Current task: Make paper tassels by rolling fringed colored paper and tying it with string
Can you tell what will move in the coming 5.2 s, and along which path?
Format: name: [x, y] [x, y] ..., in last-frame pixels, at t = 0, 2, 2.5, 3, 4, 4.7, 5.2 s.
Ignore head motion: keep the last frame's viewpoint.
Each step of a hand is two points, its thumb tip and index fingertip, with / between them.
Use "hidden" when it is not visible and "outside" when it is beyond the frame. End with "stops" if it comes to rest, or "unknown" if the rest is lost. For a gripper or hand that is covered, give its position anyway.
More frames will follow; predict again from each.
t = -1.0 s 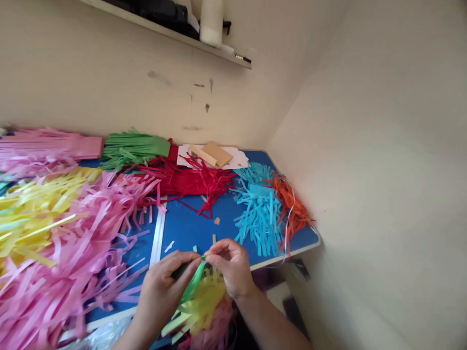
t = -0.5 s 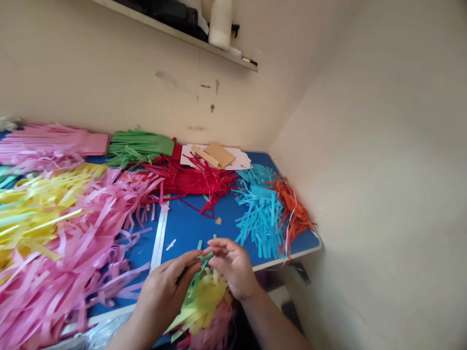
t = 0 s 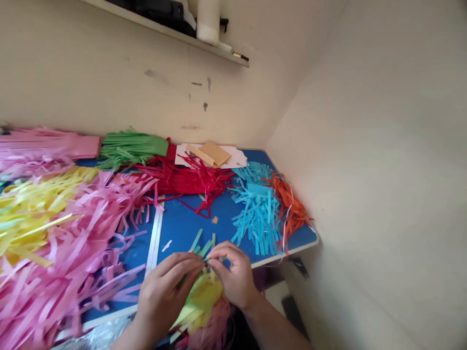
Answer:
green paper tassel: [199, 264] [196, 278] [190, 290] [183, 305] [188, 314] hidden hidden
white string: [288, 214] [244, 244] [263, 251] [202, 259] [202, 269] [288, 179] [243, 209]
left hand: [200, 265]/[204, 264] [227, 275]/[219, 290] unknown
right hand: [208, 260]/[206, 262] [259, 213]/[256, 217] [257, 212]/[252, 216] [209, 261]/[204, 265] [200, 273]/[191, 264] [357, 48]/[319, 71] [286, 190]/[289, 188]

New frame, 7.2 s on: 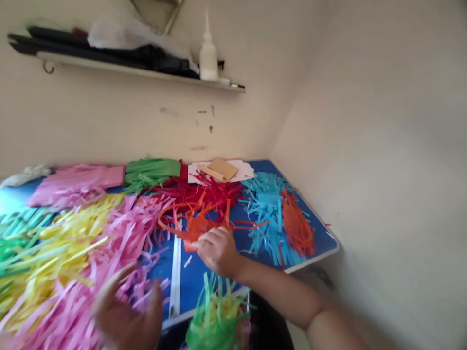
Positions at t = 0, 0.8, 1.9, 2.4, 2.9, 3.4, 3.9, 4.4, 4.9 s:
orange fringed paper sheet: [198, 227] [196, 254] [204, 249] [206, 249] [208, 246] [211, 244] [207, 240] stops
left hand: [165, 268]/[138, 247] [156, 288]/[164, 254] [194, 247]/[193, 250] [197, 245]/[191, 251] [198, 242]/[191, 246] [201, 257]/[204, 250] [197, 242]/[192, 249] [197, 241]/[195, 240] [203, 243]/[204, 242]
right hand: [196, 243]/[194, 243] [208, 247]/[205, 246] [213, 241]/[218, 244] [216, 241]/[219, 243] [216, 239]/[222, 237] [227, 247]/[219, 241] [218, 235]/[222, 238] [220, 234]/[223, 231] [219, 236]/[221, 238]

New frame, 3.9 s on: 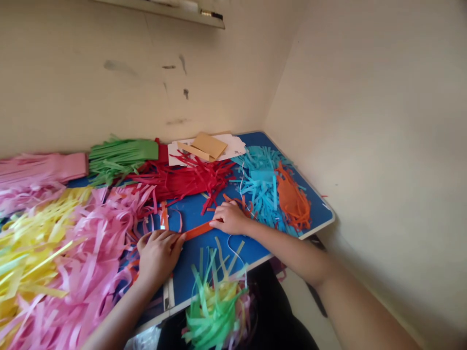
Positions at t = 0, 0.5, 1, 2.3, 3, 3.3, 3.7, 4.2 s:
left hand: [185, 236]/[182, 242] [186, 234]/[183, 233] [192, 236]/[193, 234] [184, 234]/[181, 238] [187, 235]/[195, 235] [184, 238]/[185, 238] [188, 230]/[189, 231] [193, 227]/[196, 228]
right hand: [209, 224]/[215, 225] [211, 223]/[214, 218] [209, 225]/[212, 226] [213, 220]/[217, 219] [203, 224]/[204, 227] [214, 222]/[217, 222] [213, 220]/[214, 219] [205, 221]/[207, 219]

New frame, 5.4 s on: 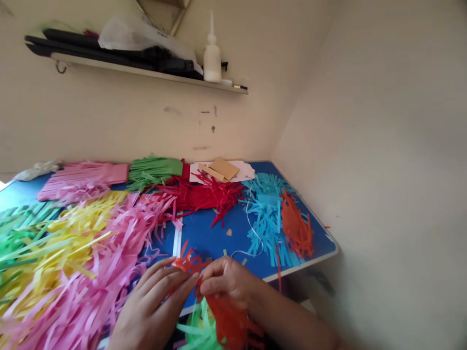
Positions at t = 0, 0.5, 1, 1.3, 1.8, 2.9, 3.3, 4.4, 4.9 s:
orange fringed paper sheet: [215, 297] [202, 298] [194, 286] [197, 297] [200, 299] [200, 295] [201, 288] [201, 290] [205, 296]
right hand: [197, 296]/[197, 295] [194, 303]/[205, 296] [245, 207]/[239, 209] [208, 266]/[203, 267] [210, 279]/[211, 272] [213, 283]/[212, 283] [212, 282]/[211, 286] [213, 286]/[212, 293] [230, 246]/[232, 247]

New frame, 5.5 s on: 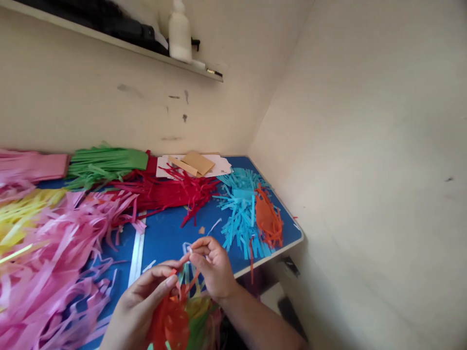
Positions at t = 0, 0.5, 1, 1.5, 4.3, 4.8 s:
white string: [197, 245] [206, 252] [213, 253] [173, 279] [229, 236] [229, 236]
orange fringed paper sheet: [171, 316] [177, 318] [175, 304] [165, 329] [166, 284] [166, 284]
stack of orange fringed paper: [268, 219] [268, 219] [268, 219] [268, 219] [284, 204] [277, 209]
left hand: [177, 275]/[174, 277] [191, 298]/[189, 307] [186, 311]/[187, 315] [160, 294]/[158, 286] unknown
right hand: [190, 252]/[193, 248] [221, 217]/[225, 216] [235, 204]/[239, 204] [173, 284]/[173, 281] [271, 195]/[269, 186] [249, 187]/[250, 185]

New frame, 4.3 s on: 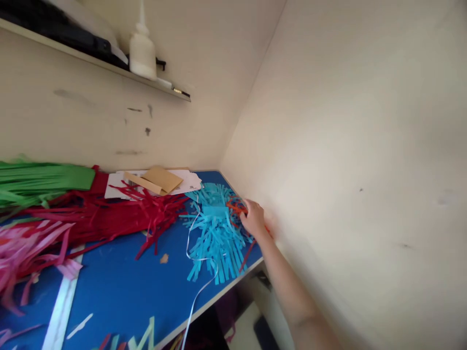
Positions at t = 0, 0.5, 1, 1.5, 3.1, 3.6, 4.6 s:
light blue fringed paper sheet: [215, 214] [215, 206] [222, 179] [141, 188] [80, 293] [109, 291] [135, 286]
right hand: [241, 209]/[239, 200] [220, 203]/[221, 200] [235, 160]/[233, 159] [166, 163]/[164, 164] [113, 260]/[92, 255] [138, 321]/[128, 309] [152, 272]/[158, 274]

